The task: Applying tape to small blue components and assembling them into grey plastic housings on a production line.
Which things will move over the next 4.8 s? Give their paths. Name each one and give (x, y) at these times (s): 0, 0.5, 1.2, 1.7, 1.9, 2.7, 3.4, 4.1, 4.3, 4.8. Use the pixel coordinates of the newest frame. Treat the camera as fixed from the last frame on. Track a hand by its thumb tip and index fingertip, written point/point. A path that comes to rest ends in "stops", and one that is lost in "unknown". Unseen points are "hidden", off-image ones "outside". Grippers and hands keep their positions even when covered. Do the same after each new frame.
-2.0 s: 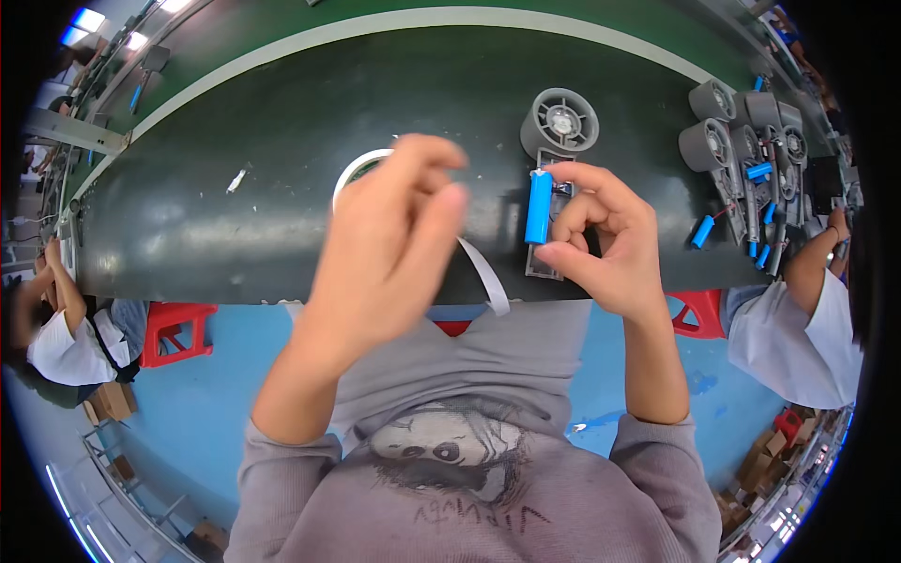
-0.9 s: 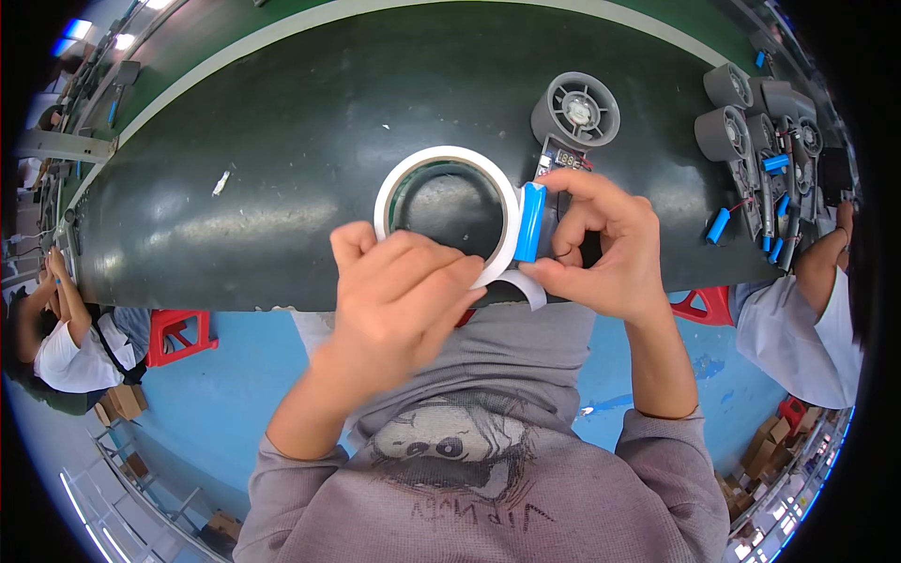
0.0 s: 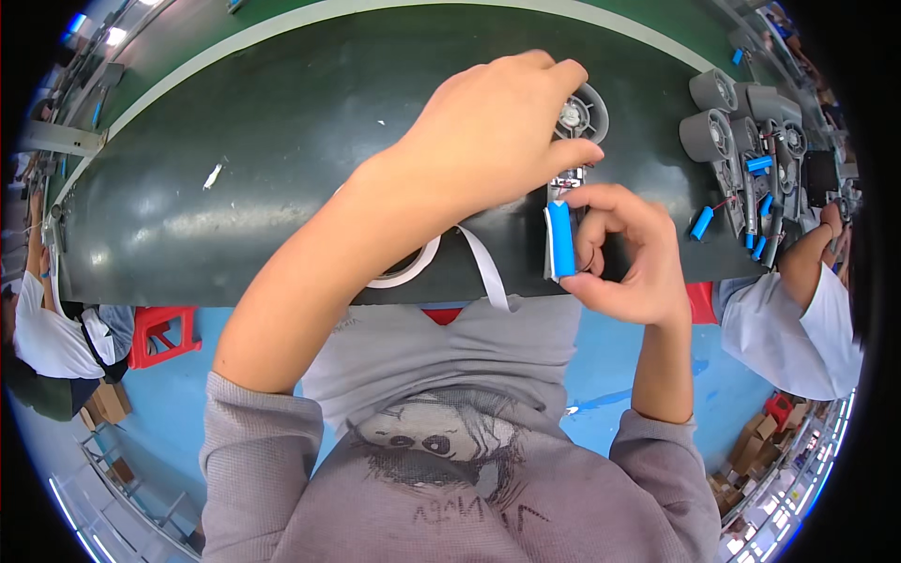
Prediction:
white tape roll: (394, 246) (394, 246) (394, 246) (388, 230) (369, 206) (348, 178) (371, 171) (440, 168) stops
grey fan housing: (569, 169) (579, 179) (569, 165) outside outside stops
blue battery: (560, 239) (568, 236) (555, 220) outside outside stops
grey fan housing: hidden hidden hidden (730, 25) (730, 25) (723, 26) outside (628, 129) (617, 132) (597, 149)
blue battery: hidden hidden hidden (722, 31) (722, 31) (708, 40) outside (624, 193) (623, 200) (604, 182)
white tape backing strip: (487, 267) (487, 267) (487, 267) (492, 276) (476, 244) (451, 252) (468, 248) (553, 282) stops
left hand: (577, 144)/(571, 77) (583, 164)/(590, 98) (571, 152)/(570, 91) (395, 284)/(388, 244) (371, 267)/(367, 256) (358, 246)/(353, 232) (374, 236)/(368, 200) (575, 165)/(567, 194) (565, 163)/(559, 198) (585, 158)/(567, 192)
right hand: (569, 277)/(563, 200) (583, 271)/(575, 219) (557, 221)/(572, 190) outside outside (719, 39)/(722, 40) (644, 29)/(633, 29) (617, 200)/(624, 152) (593, 220)/(598, 201) (580, 221)/(578, 150)

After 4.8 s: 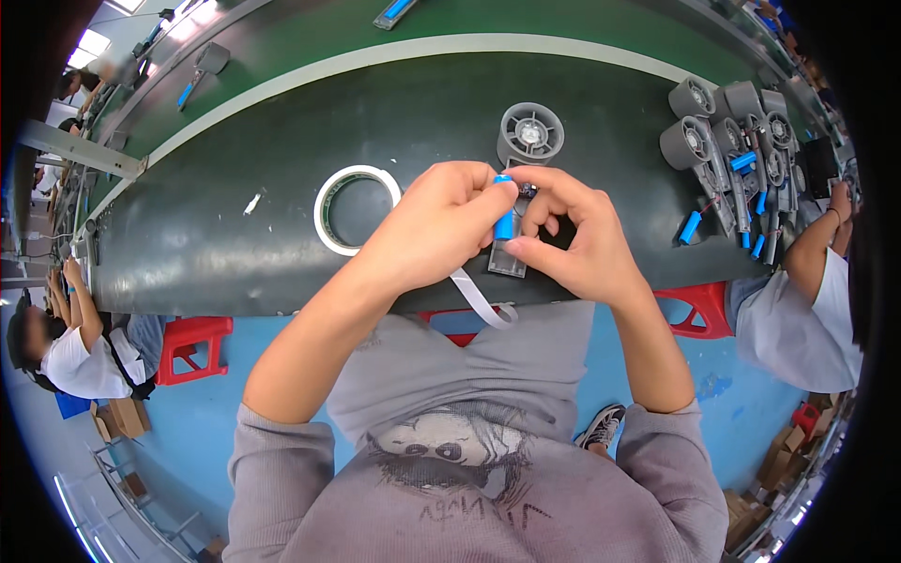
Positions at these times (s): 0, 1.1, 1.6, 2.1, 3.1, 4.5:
white tape roll: (359, 210) (428, 216) (445, 238) (403, 238) (415, 253) (431, 221)
grey fan housing: (521, 176) (519, 172) (519, 171) (524, 176) (535, 187) (555, 27)
blue battery: (504, 207) (488, 222) (519, 206) (538, 197) (528, 235) (551, 19)
white tape backing strip: (479, 301) (472, 290) (512, 286) (507, 281) (499, 279) (514, 283)
left hand: (508, 187)/(496, 221) (429, 274)/(433, 261) (482, 285)/(480, 265) (432, 280)/(428, 266) (544, 158)/(530, 115) (402, 278)/(398, 249)
right hand: (515, 248)/(506, 180) (508, 260)/(493, 192) (518, 245)/(532, 182) (540, 232)/(537, 175) (564, 273)/(548, 220) (543, 17)/(528, 19)

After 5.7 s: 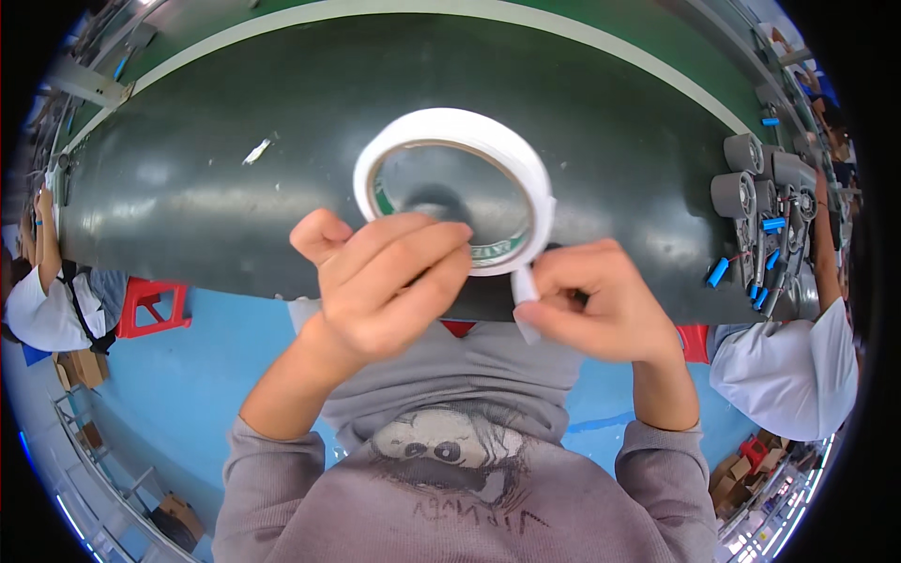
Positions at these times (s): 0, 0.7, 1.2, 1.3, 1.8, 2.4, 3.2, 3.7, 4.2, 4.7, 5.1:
white tape roll: (453, 191) (384, 223) (387, 225) (386, 222) (440, 185) (448, 185) (448, 185) (448, 185) (440, 193) (488, 226) (494, 230)
grey fan housing: hidden (760, 106) (765, 109) (755, 91) (652, 126) (588, 195) (577, 197) (577, 197) (578, 199) stops
blue battery: hidden (757, 125) (754, 114) (742, 95) (625, 187) (559, 249) (549, 222) (555, 239) (561, 248) (556, 258) (552, 257)
white tape backing strip: (525, 298) (453, 295) (452, 290) (450, 286) (501, 286) hidden hidden hidden (500, 276) (507, 304) (514, 316)
left hand: (444, 268)/(449, 264) (402, 281)/(399, 258) (408, 276)/(405, 256) (410, 271)/(407, 252) (500, 247)/(498, 206) (584, 210)/(581, 203) (580, 214)/(582, 195) (586, 219)/(575, 168) (451, 257)/(457, 235) (476, 291)/(481, 275) (492, 297)/(496, 281)
right hand: (525, 313)/(532, 311) (787, 141)/(788, 143) (765, 127)/(768, 135) (770, 111)/(772, 126) (689, 190)/(671, 190) (602, 254)/(605, 232) (559, 291)/(573, 258) (556, 281)/(568, 210) (549, 291)/(574, 213) (546, 299)/(567, 218) (546, 293)/(566, 227)

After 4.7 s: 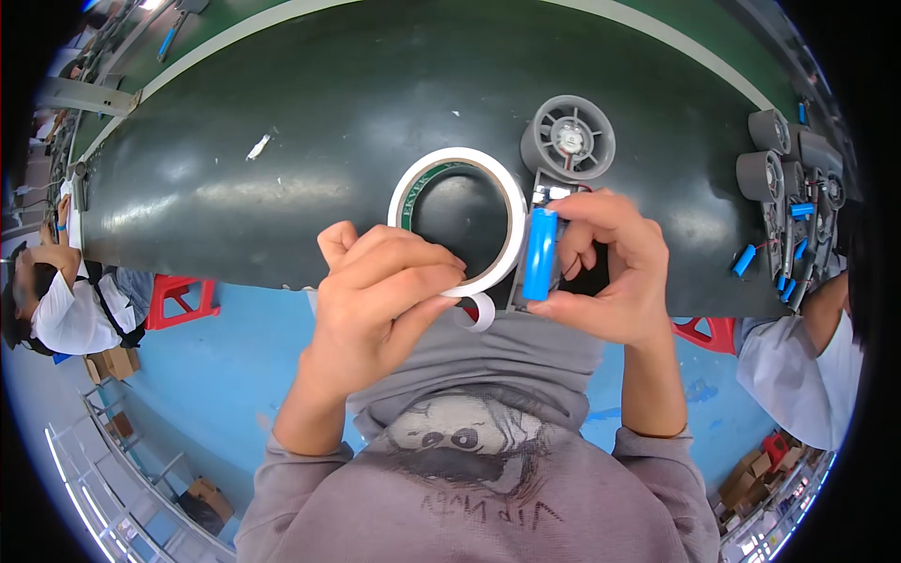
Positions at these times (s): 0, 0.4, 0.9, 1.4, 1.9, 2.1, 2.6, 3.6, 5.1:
white tape roll: (456, 222) (460, 228) (456, 275) (369, 199) (369, 199) (369, 199) (369, 199) (397, 197) (378, 224)
grey fan housing: (560, 183) (561, 190) (561, 182) (561, 188) (575, 207) (572, 215) (576, 207) outside hidden
blue battery: (539, 255) (536, 253) (572, 213) (568, 243) (566, 271) (556, 268) (561, 261) hidden hidden
white tape backing strip: (484, 310) (492, 323) (538, 320) (460, 298) (460, 298) (460, 298) (460, 298) (500, 254) (532, 298)
left hand: (446, 297)/(447, 281) (463, 304)/(464, 286) (484, 342)/(486, 323) (541, 159)/(544, 86) (595, 193)/(605, 121) (598, 188)/(586, 136) (577, 179)/(585, 108) (417, 266)/(406, 265) (386, 288)/(400, 243)
right hand: (528, 304)/(546, 208) (530, 296)/(548, 218) (542, 252)/(591, 199) (560, 288)/(579, 204) (580, 301)/(592, 258) (576, 296)/(584, 252) (561, 253)/(591, 192) (508, 190)/(483, 212) (543, 315)/(538, 298)

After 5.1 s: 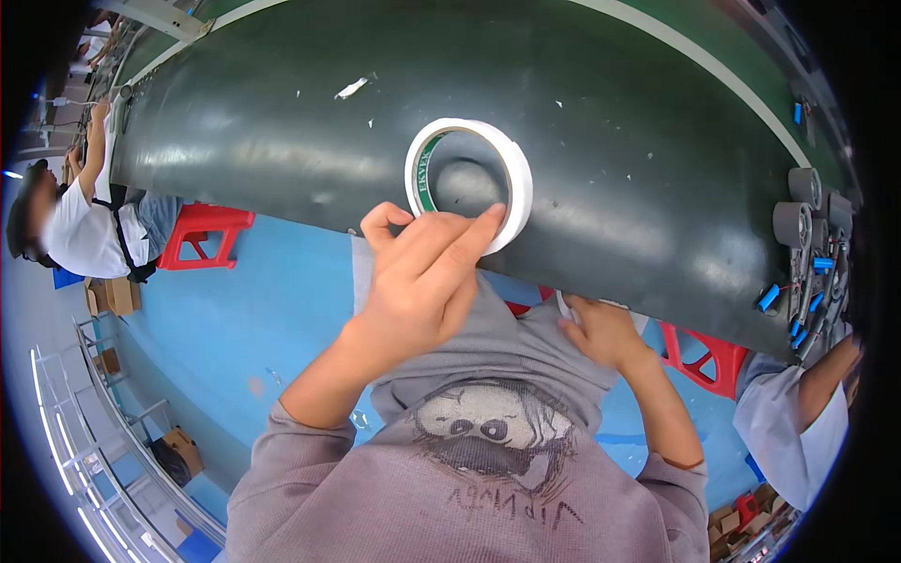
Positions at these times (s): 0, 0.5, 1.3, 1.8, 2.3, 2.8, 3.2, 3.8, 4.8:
white tape roll: (469, 187) (450, 225) (463, 278) (468, 281) (470, 264) (478, 275) (484, 276) (469, 224) (454, 168)
grey fan housing: hidden hidden hidden hidden hidden hidden hidden (765, 57) (728, 28)
blue battery: (797, 113) (797, 113) (797, 113) (797, 113) (797, 113) (797, 113) (797, 113) (797, 113) (710, 31)
left hand: (458, 255)/(492, 209) (468, 284)/(462, 252) (505, 349)/(479, 330) (507, 348)/(487, 332) (510, 344)/(490, 317) (519, 346)/(500, 327) (521, 352)/(502, 326) (520, 303)/(467, 282) (434, 212)/(424, 174)
right hand: (574, 322)/(572, 305) (593, 242)/(602, 224) (535, 323)/(539, 305) (551, 322)/(550, 313) (556, 327)/(556, 319) (555, 319)/(558, 303) (561, 321)/(566, 309) (560, 336)/(563, 331) (734, 44)/(729, 53)

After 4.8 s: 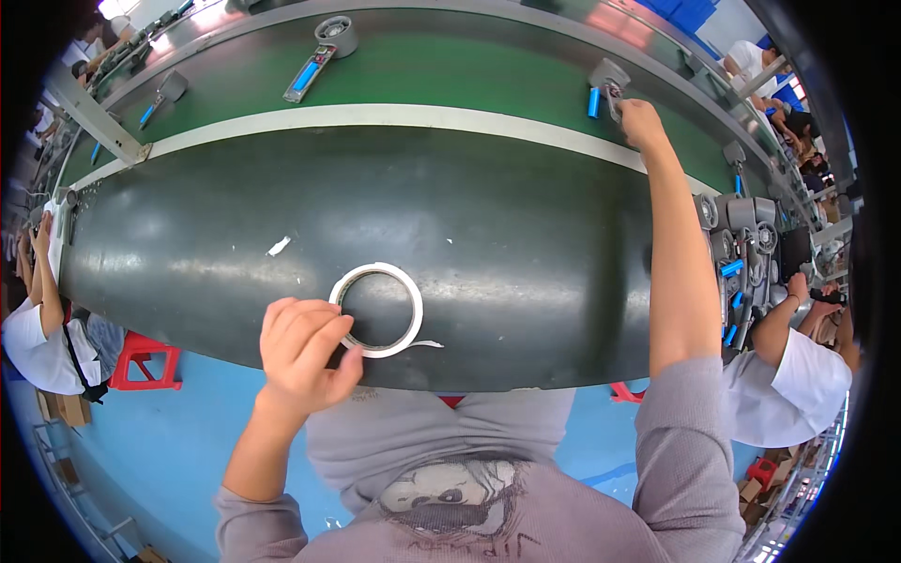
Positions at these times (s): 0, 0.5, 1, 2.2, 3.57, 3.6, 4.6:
white tape roll: (376, 310) (374, 304) (374, 304) (416, 320) (474, 352) (477, 355) (378, 308)
grey fan housing: (612, 91) (543, 250) (538, 297) (530, 296) (529, 295) (529, 295) (571, 286)
blue battery: (594, 103) (546, 342) (569, 391) (542, 359) (563, 335) (564, 333) (607, 331)
left hand: (366, 349)/(352, 321) (547, 319)/(543, 314) (541, 308)/(527, 360) (390, 365)/(399, 358) (451, 401)/(459, 397) (459, 405)/(467, 400) (397, 355)/(401, 339)
right hand: (619, 103)/(615, 113) (571, 284)/(564, 301) (546, 367)/(549, 355) (518, 381)/(525, 312) (525, 361)/(551, 295) (527, 357)/(556, 293) (585, 338)/(581, 286)

